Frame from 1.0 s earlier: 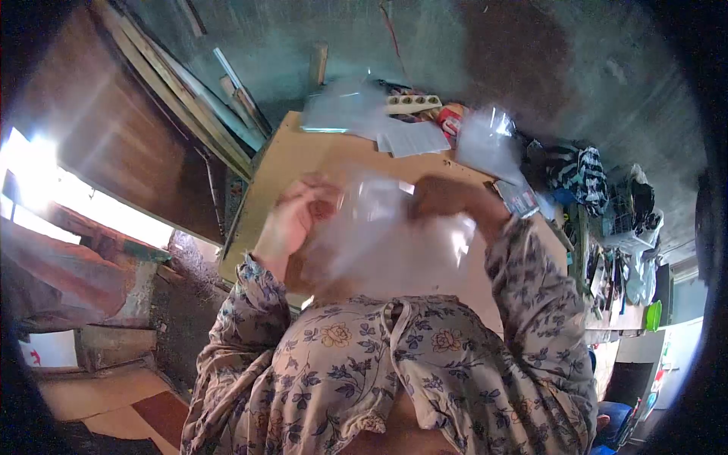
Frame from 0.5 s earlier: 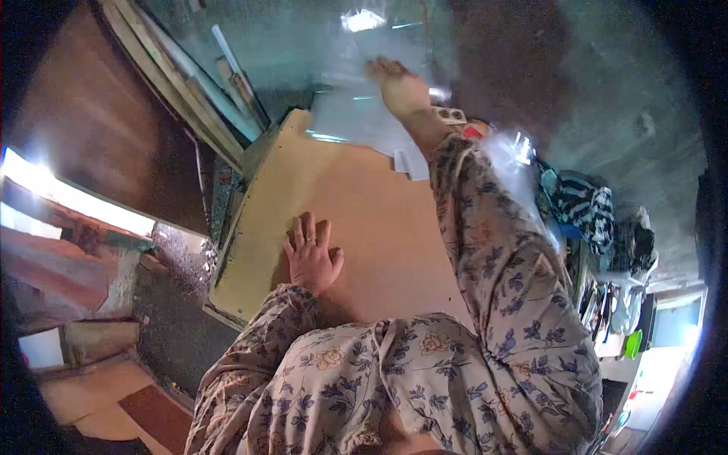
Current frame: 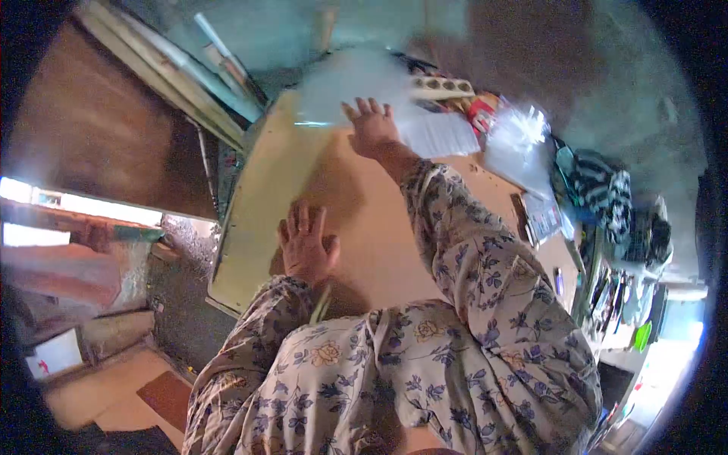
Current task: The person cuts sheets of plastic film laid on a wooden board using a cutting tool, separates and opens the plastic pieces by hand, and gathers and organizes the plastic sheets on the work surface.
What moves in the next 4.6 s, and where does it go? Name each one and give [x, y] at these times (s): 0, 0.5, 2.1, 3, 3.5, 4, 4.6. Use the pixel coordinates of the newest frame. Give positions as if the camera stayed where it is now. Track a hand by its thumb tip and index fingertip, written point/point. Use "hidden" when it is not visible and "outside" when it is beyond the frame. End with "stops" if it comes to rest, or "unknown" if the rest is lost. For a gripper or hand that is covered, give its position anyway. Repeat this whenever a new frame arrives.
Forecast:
clear plastic sheet: [350, 89] [371, 93] [371, 93] hidden hidden hidden hidden
stack of clear plastic sheets: [518, 148] [518, 148] [528, 67] [358, 95] stops
bunch of small white sheets: [439, 134] [449, 134] [454, 147] [456, 143] [454, 132] [448, 132] [525, 167]
right hand: [358, 131]/[352, 108] [422, 164]/[418, 138] [514, 96]/[513, 80] [405, 144]/[413, 113] [446, 142]/[448, 135] [429, 145]/[430, 146] [532, 185]/[531, 181]

